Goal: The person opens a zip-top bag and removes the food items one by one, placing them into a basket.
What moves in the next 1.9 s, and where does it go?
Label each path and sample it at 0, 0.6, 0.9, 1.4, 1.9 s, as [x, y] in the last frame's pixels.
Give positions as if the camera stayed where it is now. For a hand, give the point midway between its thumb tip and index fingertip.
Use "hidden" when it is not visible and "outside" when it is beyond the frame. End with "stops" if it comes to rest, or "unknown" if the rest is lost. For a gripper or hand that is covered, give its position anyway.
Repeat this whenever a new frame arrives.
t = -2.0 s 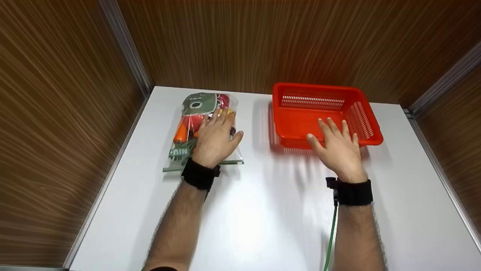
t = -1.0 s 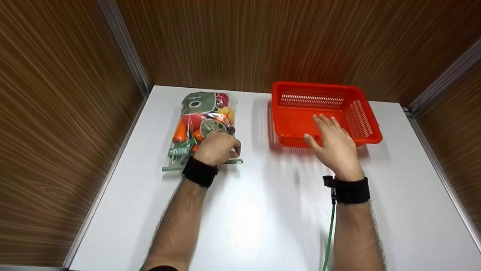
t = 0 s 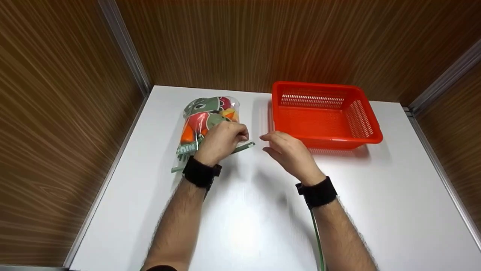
clear zip-top bag with green print: [207, 126] [212, 132] [214, 131] [221, 127] [225, 125]
orange toy carrot: [187, 134] [196, 142] [197, 143] hidden hidden
left hand: [252, 137] [261, 139] [264, 138] [268, 141] [266, 136]
right hand: [267, 143] [264, 145] [266, 143] [278, 135] [281, 135]

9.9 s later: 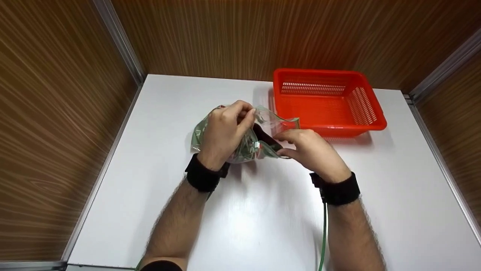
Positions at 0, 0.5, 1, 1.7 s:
dark purple toy eggplant: [265, 137] [267, 137] [263, 129] [257, 124]
right hand: [279, 147] [279, 147] [277, 141] [298, 127]

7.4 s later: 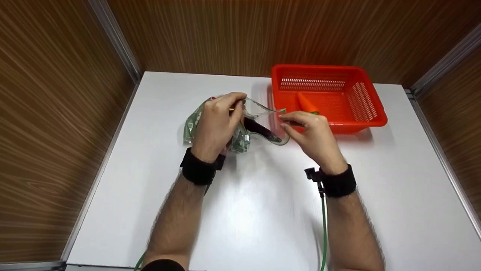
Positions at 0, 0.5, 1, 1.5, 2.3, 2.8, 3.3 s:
dark purple toy eggplant: [259, 129] [259, 129] [260, 130] [261, 131] [261, 127] [264, 128] [271, 123]

